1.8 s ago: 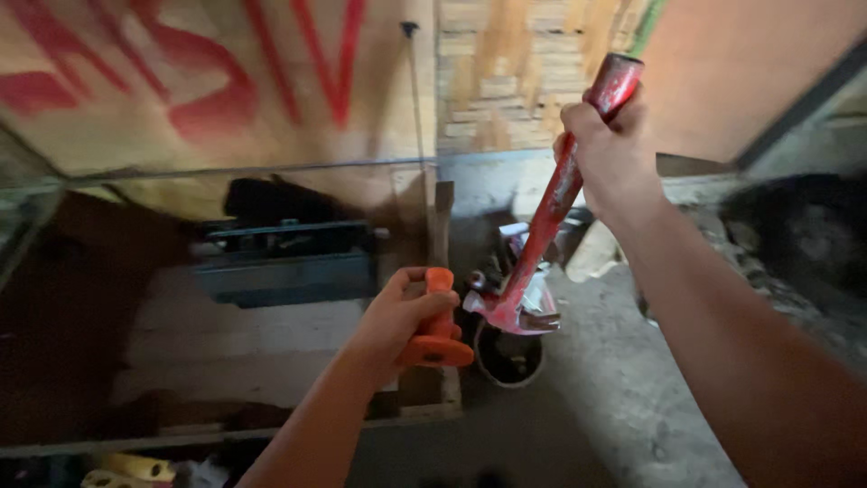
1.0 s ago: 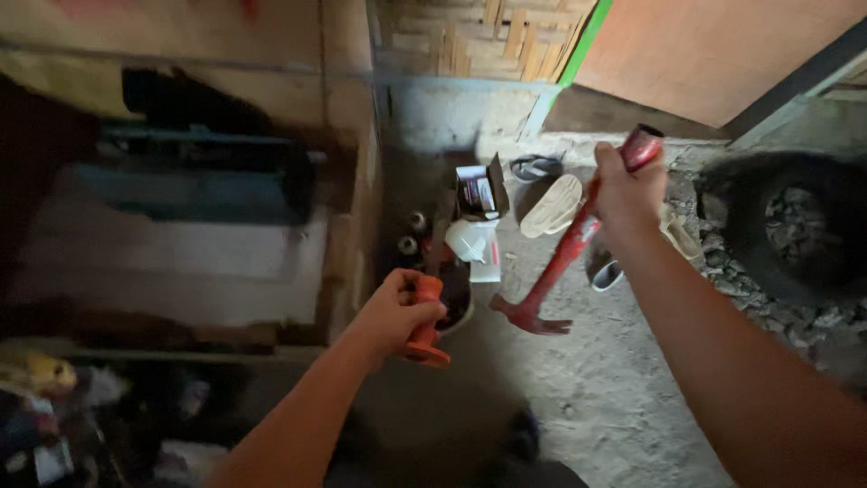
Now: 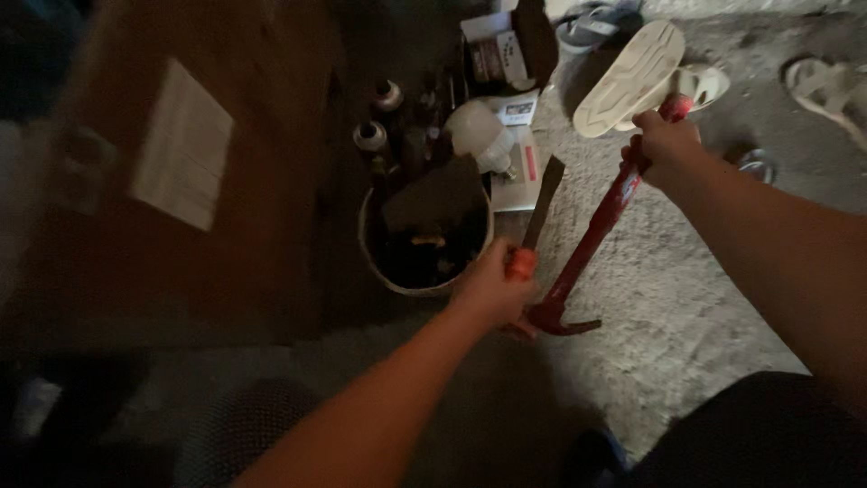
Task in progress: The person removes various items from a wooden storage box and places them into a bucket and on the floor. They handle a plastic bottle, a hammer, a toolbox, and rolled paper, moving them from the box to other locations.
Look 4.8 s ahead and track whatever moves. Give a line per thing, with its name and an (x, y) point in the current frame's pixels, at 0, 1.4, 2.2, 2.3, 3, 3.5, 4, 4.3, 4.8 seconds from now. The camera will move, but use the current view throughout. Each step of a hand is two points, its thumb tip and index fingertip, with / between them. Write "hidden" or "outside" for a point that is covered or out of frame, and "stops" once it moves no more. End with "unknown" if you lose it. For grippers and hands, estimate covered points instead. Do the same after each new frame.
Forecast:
red claw hammer: (604, 220) (541, 251) (537, 257) (537, 257) (537, 257) (537, 257) (537, 257) hidden hidden
chisel with orange handle: (526, 255) (508, 265) hidden hidden (406, 334) (406, 334) (406, 334) hidden hidden
left hand: (533, 287)/(515, 253) (504, 282)/(502, 259) (531, 279)/(516, 272) (541, 273)/(535, 274) (201, 166)/(204, 143) unknown
right hand: (637, 118)/(647, 124) (554, 199)/(564, 200) (553, 191)/(576, 174) (547, 180)/(568, 157) (392, 121)/(408, 128) unknown

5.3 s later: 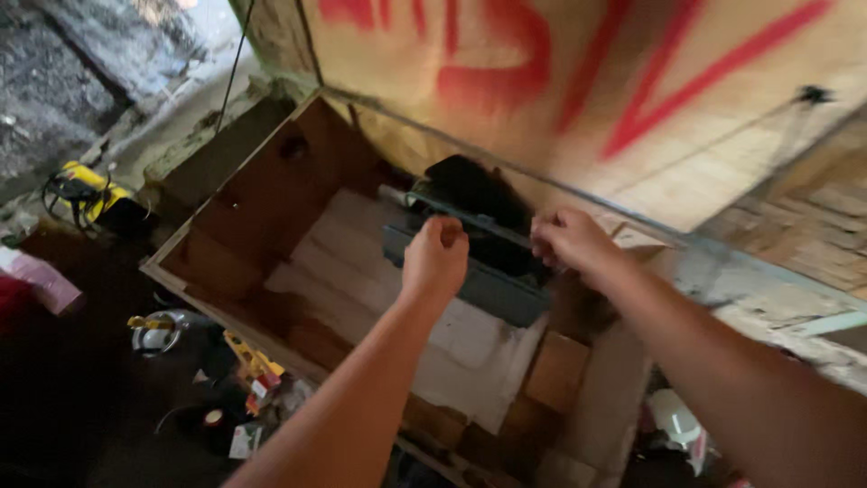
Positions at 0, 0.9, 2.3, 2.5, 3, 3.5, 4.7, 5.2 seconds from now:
dark angular flat plate: (477, 190) (473, 209) (456, 196) (438, 205) (352, 226) (347, 247) (348, 258) (350, 259)
bunch of metal try squares: hidden hidden hidden hidden hidden hidden (408, 188) (394, 173)
left hand: (463, 233)/(456, 226) (395, 198)/(394, 196) (390, 191)/(394, 206) (349, 171)/(373, 189) (332, 209)/(338, 213) (332, 230)/(331, 230) (331, 243)/(324, 244) (330, 238)/(315, 242)
right hand: (538, 229)/(534, 231) (472, 191)/(485, 169) (440, 158)/(439, 151) (408, 173)/(405, 166) (416, 192)/(410, 175) (426, 205)/(434, 198) (428, 190)/(433, 190) (415, 177)/(422, 175)

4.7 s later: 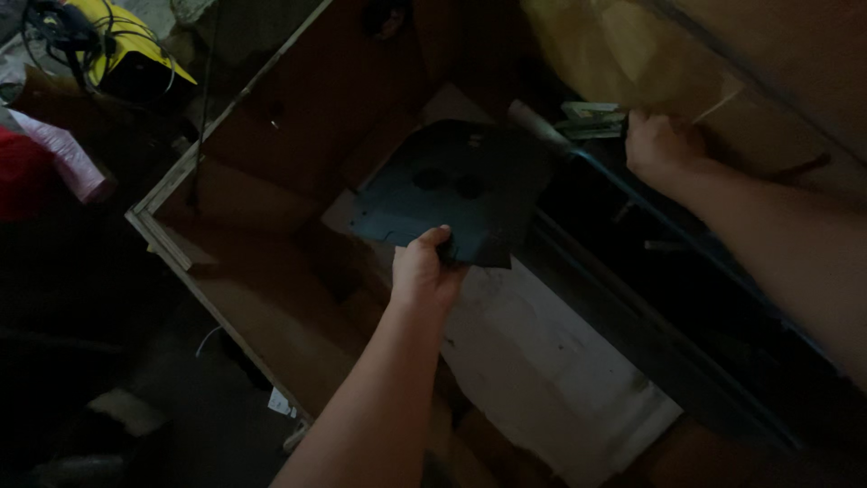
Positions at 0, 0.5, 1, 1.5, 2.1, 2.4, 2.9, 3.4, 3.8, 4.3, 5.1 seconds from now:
dark angular flat plate: (450, 192) (458, 210) (508, 278) outside hidden hidden hidden hidden hidden hidden hidden
bunch of metal try squares: (596, 122) (604, 106) (600, 95) hidden hidden hidden hidden hidden hidden hidden hidden
left hand: (443, 227)/(429, 216) (448, 239)/(415, 224) (477, 289)/(470, 277) outside unknown
right hand: (637, 138)/(643, 137) (651, 130)/(665, 126) (712, 155)/(720, 109) unknown

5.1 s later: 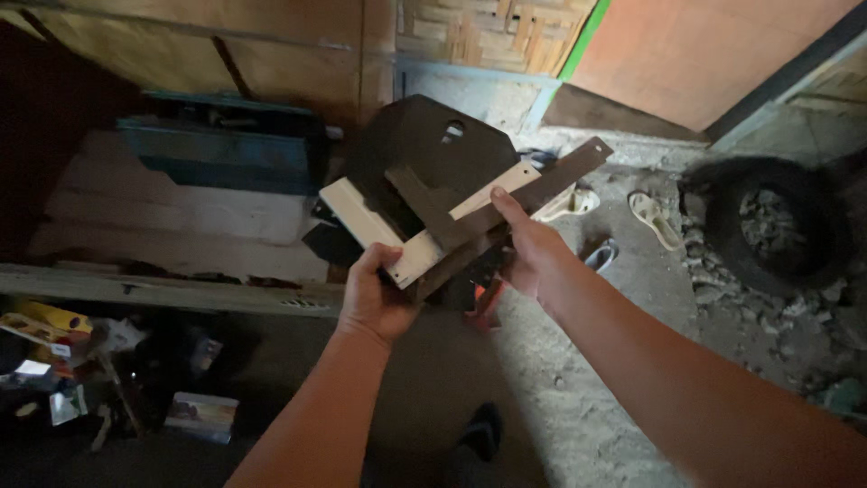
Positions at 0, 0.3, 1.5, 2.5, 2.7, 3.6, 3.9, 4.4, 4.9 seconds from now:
dark angular flat plate: (423, 176) (458, 185) (578, 333) (536, 317) (532, 316) (519, 311) stops
bunch of metal try squares: (450, 225) (485, 248) (603, 376) (546, 350) (544, 349) (537, 357) stops
left hand: (394, 248)/(409, 232) (437, 257)/(450, 251) (515, 330)/(506, 319) (510, 320)/(505, 309) (510, 320)/(504, 310) (511, 318)/(504, 304) (512, 319)/(505, 305) (515, 316)/(510, 302) (516, 318)/(518, 307)
right hand: (498, 198)/(484, 216) (511, 229)/(502, 231) (604, 346)/(604, 345) (554, 333)/(552, 334) (553, 330)/(551, 332) (541, 326)/(549, 332) (540, 330)/(547, 333) (539, 315)/(548, 314) (544, 306)/(552, 304)

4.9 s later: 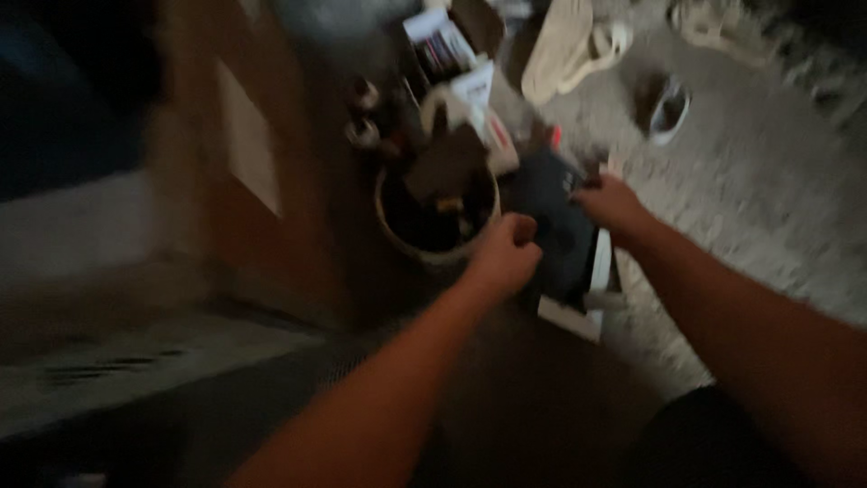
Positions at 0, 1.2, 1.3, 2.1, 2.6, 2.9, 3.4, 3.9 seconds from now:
blue metal toolbox: (61, 136) (61, 136) (61, 136) (61, 136) (61, 136) (57, 198) (87, 206) (69, 204)
left hand: (536, 243)/(532, 220) outside outside outside outside outside outside outside
right hand: (573, 198)/(584, 188) outside outside outside outside outside outside outside

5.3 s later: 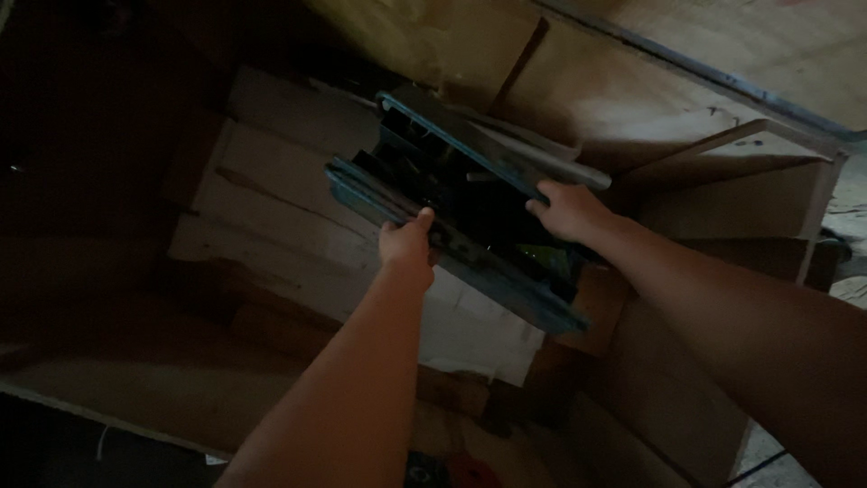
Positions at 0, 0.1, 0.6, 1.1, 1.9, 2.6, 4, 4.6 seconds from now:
blue metal toolbox: (463, 217) (460, 217) (456, 225) (455, 262) (498, 315) (583, 373) outside outside
left hand: (418, 223)/(398, 222) (424, 220)/(395, 226) (416, 241)/(388, 246) (418, 264)/(402, 264) (455, 348)/(410, 334) outside outside outside
right hand: (526, 205)/(542, 214) (524, 204)/(541, 213) (514, 208)/(530, 215) (524, 237)/(533, 241) (601, 306)/(604, 310) outside/(866, 452) outside outside

